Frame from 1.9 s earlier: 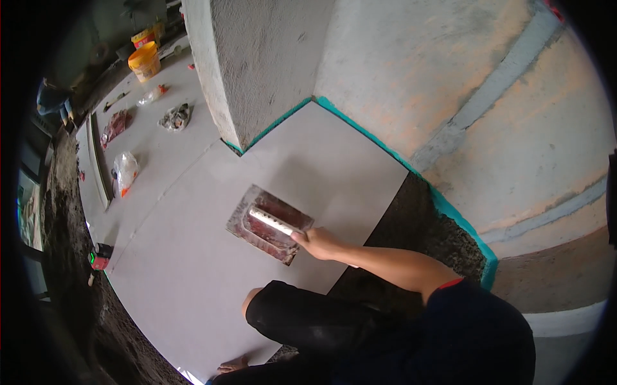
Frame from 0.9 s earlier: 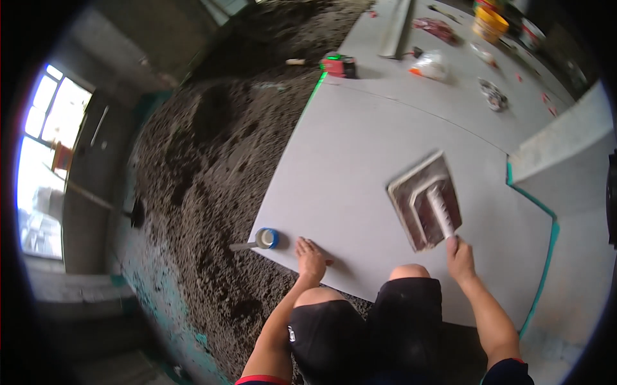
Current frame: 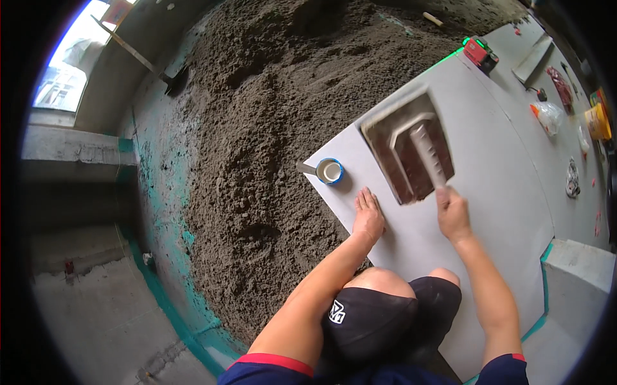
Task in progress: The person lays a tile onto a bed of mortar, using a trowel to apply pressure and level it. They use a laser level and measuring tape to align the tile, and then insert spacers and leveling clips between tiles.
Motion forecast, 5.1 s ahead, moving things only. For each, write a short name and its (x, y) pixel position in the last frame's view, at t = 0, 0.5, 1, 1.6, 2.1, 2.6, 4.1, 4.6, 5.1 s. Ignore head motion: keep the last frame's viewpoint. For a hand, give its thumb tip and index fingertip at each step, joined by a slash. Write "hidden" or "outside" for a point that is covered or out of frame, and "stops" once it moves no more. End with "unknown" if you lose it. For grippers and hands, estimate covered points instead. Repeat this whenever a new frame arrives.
rubber tile beating float with white handle: (408, 146) (397, 156) (402, 162) (463, 209) (481, 312) (480, 329) hidden hidden hidden
left hand: (381, 225)/(371, 195) (380, 221)/(371, 194) (379, 216)/(372, 193) (380, 224)/(369, 189) (376, 218)/(372, 190) (366, 203)/(365, 181) (512, 155)/(511, 128) (513, 152)/(506, 126) (515, 133)/(508, 111)
right hand: (432, 186)/(439, 201) (422, 168)/(430, 184) (421, 170)/(431, 185) (476, 230)/(472, 245) (472, 327)/(456, 337) (467, 332)/(473, 334) (545, 178)/(554, 185) (545, 182)/(553, 187) (554, 154)/(560, 153)

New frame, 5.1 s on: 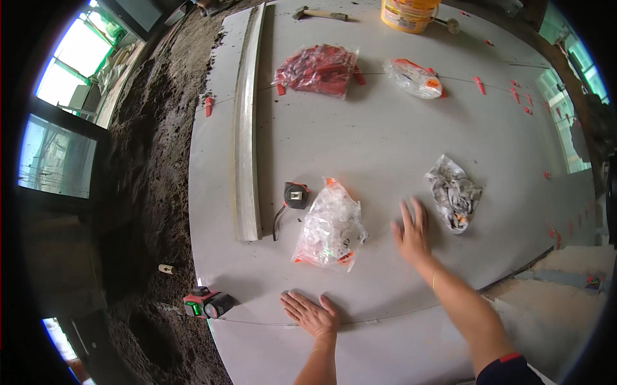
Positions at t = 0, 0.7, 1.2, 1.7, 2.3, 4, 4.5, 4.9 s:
clear plastic bag of red wedges: (316, 70) (317, 75) (360, 142) (402, 182) (422, 321) outside outside outside
left hand: (321, 297)/(290, 293) (332, 299)/(296, 295) (330, 298)/(294, 294) (328, 296)/(293, 292) (327, 293)/(292, 289) outside outside outside
right hand: (395, 224)/(404, 202) (350, 103)/(352, 106) (388, 144)/(412, 147) (429, 202)/(431, 200) (446, 334)/(448, 322) outside outside outside

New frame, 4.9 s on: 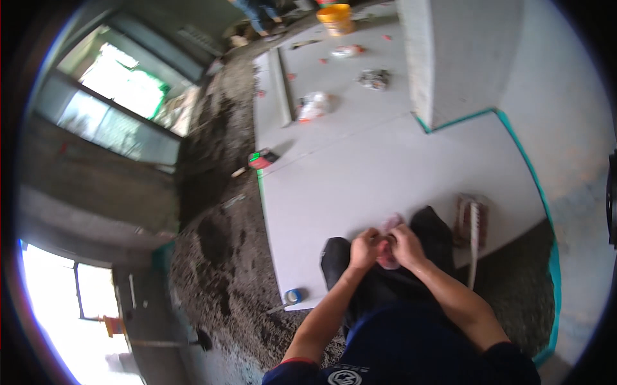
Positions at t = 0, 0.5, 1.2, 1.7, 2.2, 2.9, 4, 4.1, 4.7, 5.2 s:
clear plastic bag of red wedges: (389, 244) (393, 245) (389, 320) (377, 305) (376, 289) (385, 304) (400, 302) (403, 295) (406, 280) (404, 310)
left hand: (383, 240)/(379, 235) (384, 233)/(382, 232) (401, 355)/(399, 348) (378, 314)/(373, 314) (371, 294)/(374, 293) (395, 359)/(378, 346) (391, 360)/(389, 351) (396, 341)/(392, 330) (406, 296)/(407, 282) outside/(386, 373)
right hand: (391, 238)/(390, 234) (396, 239)/(397, 234) (421, 343)/(427, 335) (407, 310)/(409, 293) (384, 300)/(384, 287) (397, 351)/(404, 339) (432, 351)/(450, 337) (429, 341)/(441, 327) (419, 305)/(432, 297) (435, 374)/(454, 358)

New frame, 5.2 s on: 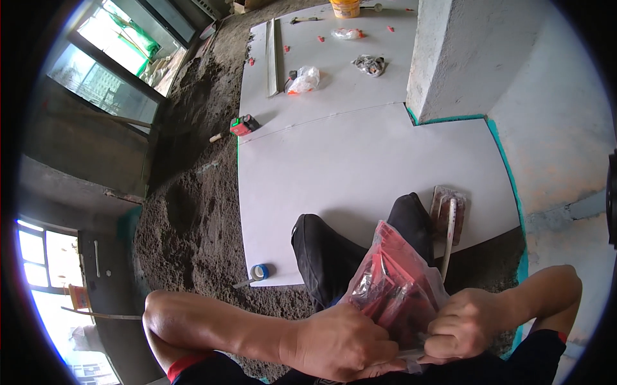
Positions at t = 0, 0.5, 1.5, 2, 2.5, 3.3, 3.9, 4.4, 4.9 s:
clear plastic bag of red wedges: (395, 289) (403, 304) (410, 256) (396, 260) (391, 259) (371, 238) (392, 242) (382, 252) (384, 265)
left hand: (382, 373)/(376, 356) (364, 381)/(347, 372) (385, 285)/(404, 278) (379, 313)/(391, 306) (385, 279)/(376, 269) (379, 259)/(370, 267) (381, 247)/(377, 243) (372, 254)/(361, 254) (368, 269)/(351, 273)
right hand: (427, 358)/(447, 341) (447, 361)/(471, 346) (431, 261)/(435, 256) (414, 309)/(423, 298) (417, 302)/(424, 291) (388, 258)/(397, 252) (392, 257)/(397, 253) (400, 275)/(411, 275) (418, 282)/(431, 280)

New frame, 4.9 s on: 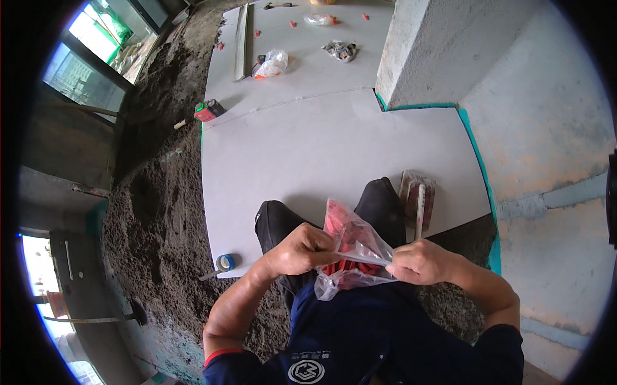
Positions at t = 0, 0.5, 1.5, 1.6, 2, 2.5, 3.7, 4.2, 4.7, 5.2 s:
clear plastic bag of red wedges: (353, 250) (338, 217) (324, 190) (326, 189) (323, 192) (314, 160) (272, 73) stops
red leveling wedge: hidden hidden hidden hidden hidden hidden (330, 126) (365, 98) (360, 90) (360, 92)
left hand: (336, 255)/(318, 260) (348, 229)/(344, 240) (312, 191)/(308, 199) (313, 191)/(308, 200) (313, 201)/(306, 202) (298, 130)/(302, 139) (294, 141)/(296, 147) (305, 146)/(299, 147) stops
right hand: (390, 267)/(403, 266) (346, 229)/(347, 222) (331, 183)/(335, 175) (334, 179)/(337, 173) (334, 180)/(332, 177) (385, 200)/(380, 196) (335, 135)/(339, 135) (366, 103)/(372, 104) (364, 93)/(371, 98) (363, 84)/(364, 97)

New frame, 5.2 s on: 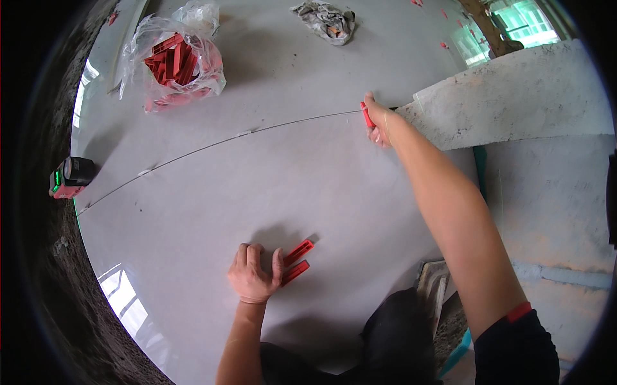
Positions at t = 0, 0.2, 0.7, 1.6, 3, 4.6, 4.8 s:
red leveling wedge: (367, 116) (363, 106) stops
red leveling wedge: (298, 252) (298, 252) (298, 252) (258, 174) (240, 124) (243, 128) (243, 128)
red leveling wedge: (294, 272) (294, 272) (294, 272) (294, 272) (294, 272) (151, 179) (151, 178)
left hand: (277, 250)/(263, 253) (278, 250)/(264, 252) (278, 249)/(264, 252) (254, 223)/(247, 210) (246, 145)/(248, 134) (148, 181)/(148, 182) (149, 176)/(148, 177)
right hand: (367, 94)/(367, 120) (363, 99)/(361, 118) (367, 103)/(366, 116) (272, 173)/(275, 175) (252, 140)/(253, 130) (233, 223)/(228, 188) (186, 216)/(177, 194)

